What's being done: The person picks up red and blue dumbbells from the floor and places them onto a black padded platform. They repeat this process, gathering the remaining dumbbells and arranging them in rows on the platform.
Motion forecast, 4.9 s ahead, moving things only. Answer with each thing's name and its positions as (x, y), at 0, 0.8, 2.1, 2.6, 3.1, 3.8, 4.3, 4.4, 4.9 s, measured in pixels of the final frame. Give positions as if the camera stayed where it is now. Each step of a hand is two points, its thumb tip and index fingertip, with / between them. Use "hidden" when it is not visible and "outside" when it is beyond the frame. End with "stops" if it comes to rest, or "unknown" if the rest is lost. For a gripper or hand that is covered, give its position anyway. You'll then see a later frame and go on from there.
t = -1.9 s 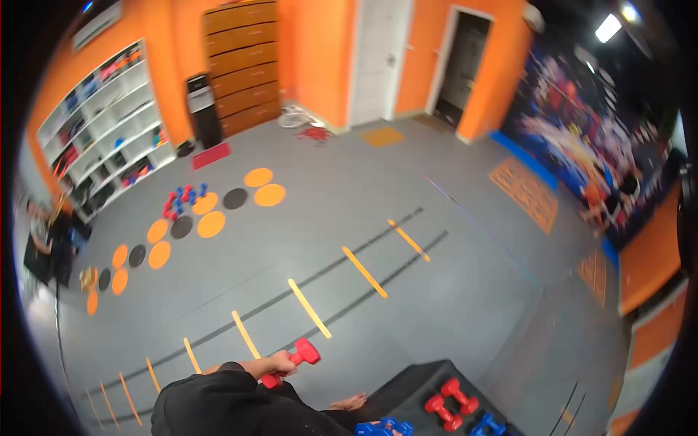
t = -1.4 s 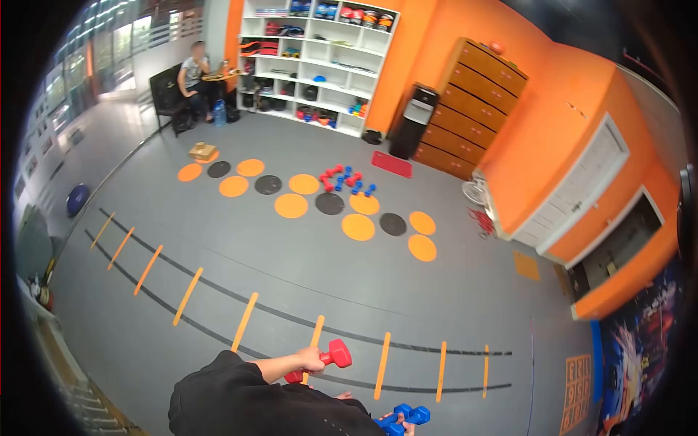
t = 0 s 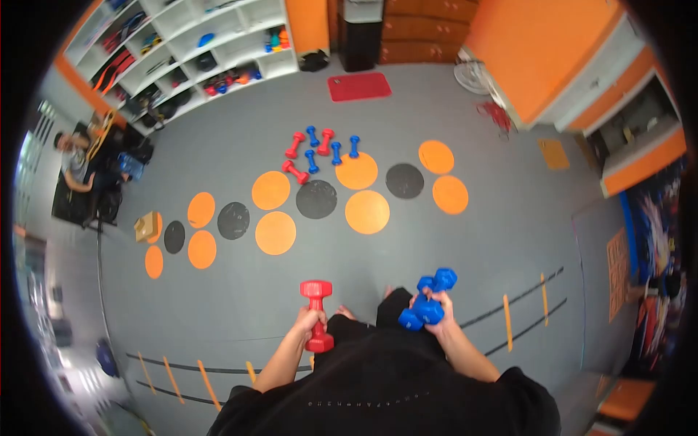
red dumbbell: (317, 316) (310, 163) (326, 175) stops
blue dumbbell: (419, 304) (376, 159) (339, 190) (337, 191) (337, 191) (337, 191) (337, 191) (337, 191) hidden
blue dumbbell: (438, 295) (400, 172) (354, 194) (361, 191) (361, 190) (361, 190) (361, 190) (361, 190) hidden
left hand: (323, 322)/(322, 315) (316, 166)/(315, 167) (327, 179)/(324, 178) (322, 181)/(320, 180) (317, 185)/(318, 183) (314, 190)/(301, 181) (262, 148)/(265, 151) (249, 156)/(251, 158) (282, 264)/(281, 252)
right hand: (435, 295)/(429, 293) (383, 143)/(381, 147) (340, 186)/(345, 182) (348, 179)/(353, 178) (337, 185)/(336, 175) (339, 179)/(336, 172) (329, 144)/(329, 135) (318, 143)/(315, 133) (296, 196)/(288, 197)

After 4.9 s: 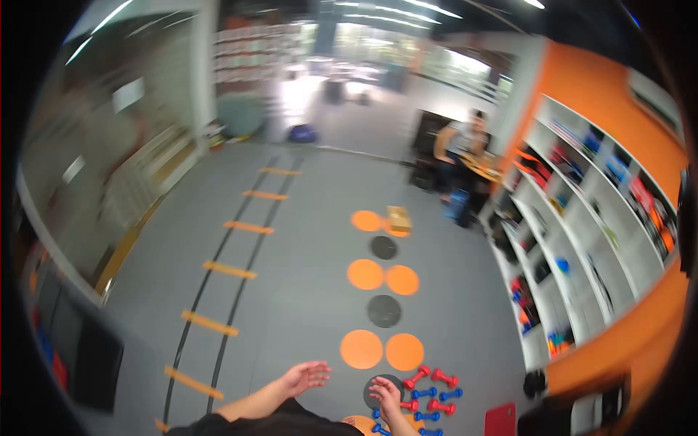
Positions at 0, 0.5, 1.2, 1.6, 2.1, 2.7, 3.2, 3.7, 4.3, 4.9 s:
red dumbbell: hidden (60, 364) (60, 364) (60, 364) (60, 364) (60, 364) (59, 364) hidden (76, 375) (86, 324)
blue dumbbell: hidden hidden hidden hidden hidden hidden hidden hidden (56, 358) (67, 375)
left hand: (315, 363)/(326, 365) (122, 350)/(130, 346) (68, 344)/(71, 340) (61, 365)/(63, 361) unknown
right hand: (376, 387)/(377, 380) (177, 333)/(177, 324) (90, 294)/(84, 290) (59, 314)/(56, 311) unknown

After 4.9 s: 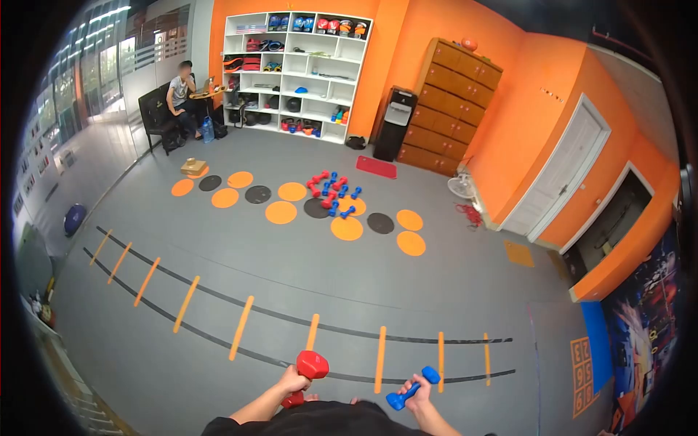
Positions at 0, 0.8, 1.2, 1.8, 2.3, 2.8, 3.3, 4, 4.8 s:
red dumbbell: (302, 379) (296, 232) (312, 184) (360, 163) (373, 165) (368, 196) (365, 204) stops
blue dumbbell: (412, 389) (367, 228) (359, 188) (399, 175) (399, 161) (382, 194) (380, 205) stops
left hand: (307, 383)/(308, 380) (300, 230)/(303, 227) (314, 181)/(317, 182) (364, 161)/(364, 163) (377, 164)/(376, 164) (370, 194)/(369, 195) (368, 202)/(363, 203) (366, 186)/(364, 189) (356, 172)/(355, 175)
right hand: (416, 375)/(414, 382) (366, 221)/(367, 226) (360, 183)/(361, 187) (399, 172)/(399, 174) (396, 160)/(397, 161) (379, 193)/(380, 194) (377, 203)/(378, 205) (388, 190)/(389, 191) (366, 163)/(364, 167)

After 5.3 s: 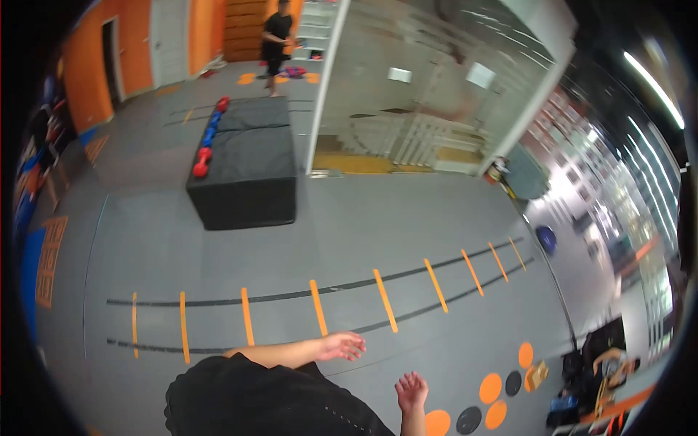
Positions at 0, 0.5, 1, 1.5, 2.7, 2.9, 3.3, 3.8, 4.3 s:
red dumbbell: (203, 162) (203, 162) (203, 162) (203, 162) (201, 160) (200, 157) (193, 166) (237, 208) (319, 239)
blue dumbbell: (208, 137) (208, 137) (208, 137) (208, 137) (208, 138) (208, 138) (209, 138) (204, 183) (226, 244)
left hand: (358, 340)/(362, 343) (273, 240)/(280, 242) (244, 174)/(249, 175) (189, 156)/(195, 155) (204, 158)/(201, 162) (203, 156)/(201, 159) (198, 163)/(196, 169) (239, 204)/(239, 209) (311, 240)/(312, 243)
right hand: (416, 375)/(411, 373) (360, 240)/(355, 242) (301, 141)/(297, 145) (248, 125)/(246, 129) (204, 139)/(212, 137) (205, 139)/(213, 136) (204, 141)/(209, 144) (207, 187)/(204, 186) (233, 252)/(230, 247)

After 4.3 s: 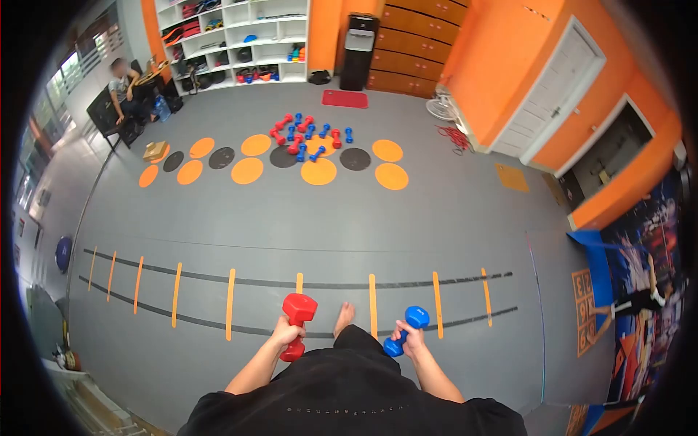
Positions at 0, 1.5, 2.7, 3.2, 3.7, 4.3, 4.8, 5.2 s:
red dumbbell: (294, 327) (338, 106) (347, 152) stops
blue dumbbell: (406, 331) (394, 130) (369, 153) stops
left hand: (304, 333)/(303, 327) (343, 106)/(343, 105) (351, 149)/(349, 151) (349, 149)/(344, 148) (332, 103)/(333, 105) (334, 86)/(338, 90) (316, 81)/(323, 84) (246, 117)/(254, 120)
right hand: (398, 321)/(401, 328) (397, 123)/(396, 126) (367, 147)/(372, 152) (365, 147)/(368, 151) (378, 116)/(377, 118) (354, 87)/(351, 89) (361, 104)/(359, 106) (295, 108)/(292, 111)

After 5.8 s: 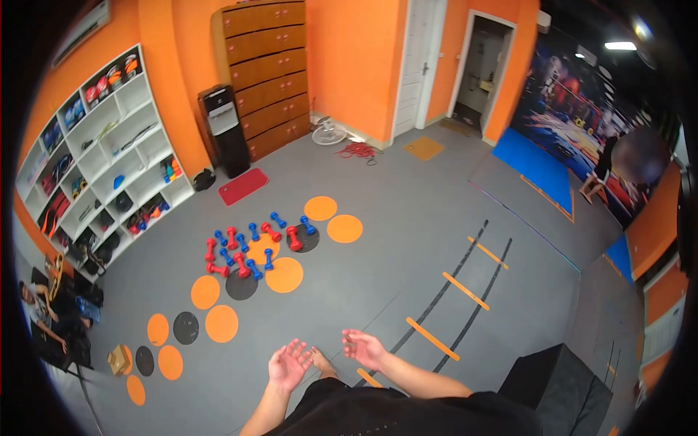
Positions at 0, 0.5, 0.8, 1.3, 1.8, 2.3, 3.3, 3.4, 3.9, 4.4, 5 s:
left hand: (283, 348)/(295, 342) (327, 433)/(343, 426) outside outside outside unknown
right hand: (351, 336)/(344, 335) (435, 420)/(431, 419) outside outside outside outside outside outside (248, 376)/(243, 375) (221, 300)/(218, 301) (250, 230)/(248, 231)

